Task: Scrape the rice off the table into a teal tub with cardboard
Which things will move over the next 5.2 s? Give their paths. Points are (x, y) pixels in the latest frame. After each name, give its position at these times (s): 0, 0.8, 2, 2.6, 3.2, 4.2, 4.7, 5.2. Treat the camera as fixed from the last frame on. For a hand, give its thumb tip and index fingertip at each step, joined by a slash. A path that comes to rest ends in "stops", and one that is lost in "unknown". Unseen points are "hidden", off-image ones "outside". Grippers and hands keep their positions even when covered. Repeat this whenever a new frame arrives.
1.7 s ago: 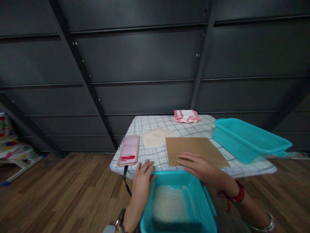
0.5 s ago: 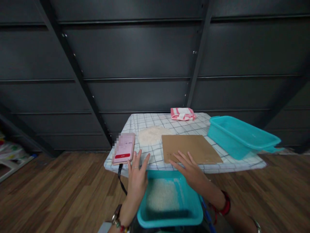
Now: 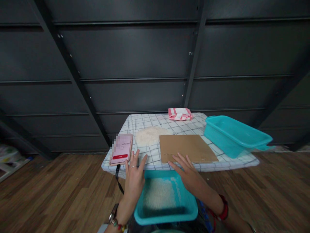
teal tub with rice: (166, 197) (166, 197) (166, 197) (166, 197) (166, 197) (163, 195) (159, 188) (158, 190)
left hand: (136, 170)/(147, 157) (134, 173)/(144, 158) (138, 180)/(142, 163) (141, 180)/(133, 164) (138, 179)/(138, 165) (136, 185)/(142, 172) (136, 185)/(135, 171) (133, 190)/(133, 173)
right hand: (184, 172)/(168, 164) (183, 169)/(167, 161) (192, 180)/(170, 170) (192, 183)/(168, 171) (169, 177)/(165, 163) (172, 181)/(168, 169) (171, 192)/(166, 182) (167, 209)/(165, 203)

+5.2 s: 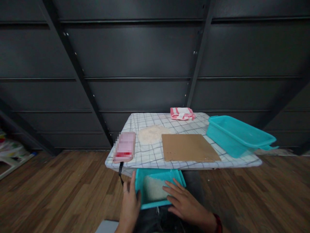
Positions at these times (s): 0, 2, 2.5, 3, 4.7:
left hand: (135, 187)/(135, 171) (163, 213)/(163, 209) unknown

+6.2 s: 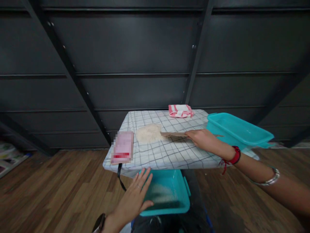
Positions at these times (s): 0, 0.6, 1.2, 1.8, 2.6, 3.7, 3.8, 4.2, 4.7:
brown cardboard sheet: (188, 135) (192, 138) (193, 140) (194, 144) (196, 167) (209, 171) (208, 180) (198, 147) (186, 143)
left hand: (154, 201)/(154, 176) (152, 190)/(145, 164) (153, 182)/(146, 158) (153, 175)/(148, 152) (145, 171)/(147, 153) stops
right hand: (191, 136)/(186, 136) (195, 139)/(190, 138) (198, 143)/(191, 143) (200, 146)/(194, 147) (212, 173)/(199, 175) (229, 178)/(212, 179) (230, 186)/(210, 185) (202, 149)/(197, 153) (192, 144)/(185, 145)

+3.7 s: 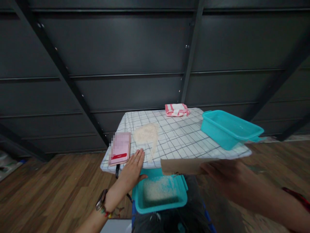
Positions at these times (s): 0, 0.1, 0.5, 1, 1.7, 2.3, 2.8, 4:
brown cardboard sheet: (202, 166) (202, 174) (193, 144) (182, 141) (179, 144) (175, 150) (179, 161) (185, 168)
right hand: (221, 172)/(206, 173) (221, 179)/(204, 180) (197, 145)/(192, 149) (187, 142)/(181, 143) (185, 145)/(180, 147) (184, 151)/(179, 153) (192, 161)/(187, 166) (202, 170)/(193, 176)

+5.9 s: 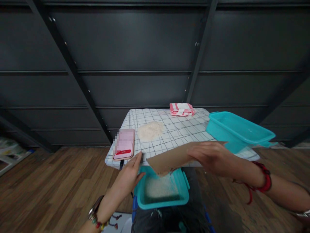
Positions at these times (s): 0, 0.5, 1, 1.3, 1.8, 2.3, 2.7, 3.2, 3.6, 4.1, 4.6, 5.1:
brown cardboard sheet: (183, 155) (181, 131) (178, 129) (178, 135) (175, 137) (173, 136) (174, 141) (171, 141) (187, 135) (183, 148) (187, 161) (187, 159)
left hand: (140, 170)/(143, 152) (150, 170)/(148, 153) (152, 169)/(146, 151) (150, 170)/(146, 152) (148, 173)/(146, 156) (147, 169)/(144, 153) (146, 170)/(143, 156) (146, 170)/(143, 156) (146, 170)/(143, 155) (145, 170)/(142, 156) (139, 171)/(143, 155) (139, 172)/(143, 156)
right hand: (195, 154)/(191, 158) (183, 130)/(181, 130) (183, 129)/(180, 130) (185, 136)/(181, 137) (181, 137)/(176, 138) (180, 134)/(174, 135) (183, 137)/(177, 139) (180, 138)/(174, 141) (191, 134)/(187, 135) (191, 148)/(184, 150) (196, 163)/(192, 168) (199, 159)/(193, 164)

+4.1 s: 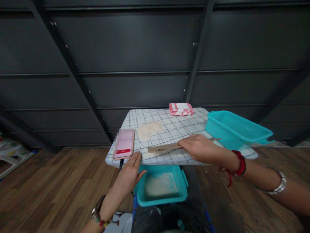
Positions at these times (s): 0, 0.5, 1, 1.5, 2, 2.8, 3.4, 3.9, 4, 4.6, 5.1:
brown cardboard sheet: (180, 146) (184, 158) (184, 156) (171, 146) (173, 153) (207, 148) (187, 151) (185, 161) (181, 154) (183, 156) (185, 130)
left hand: (144, 169)/(141, 154) (138, 169)/(143, 154) (138, 170)/(142, 155) (140, 170)/(137, 151) (139, 170)/(135, 149) (143, 171)/(146, 155) (141, 170)/(144, 156) (140, 171)/(144, 155) (140, 171)/(144, 155) (139, 170)/(144, 155) (144, 168)/(145, 154)
right hand: (188, 146)/(182, 149) (193, 161)/(189, 165) (195, 156)/(189, 162) (176, 147)/(172, 150) (185, 152)/(180, 155) (214, 148)/(208, 152) (193, 154)/(187, 157) (194, 161)/(190, 167) (189, 157)/(186, 161) (194, 156)/(189, 161) (191, 131)/(187, 132)

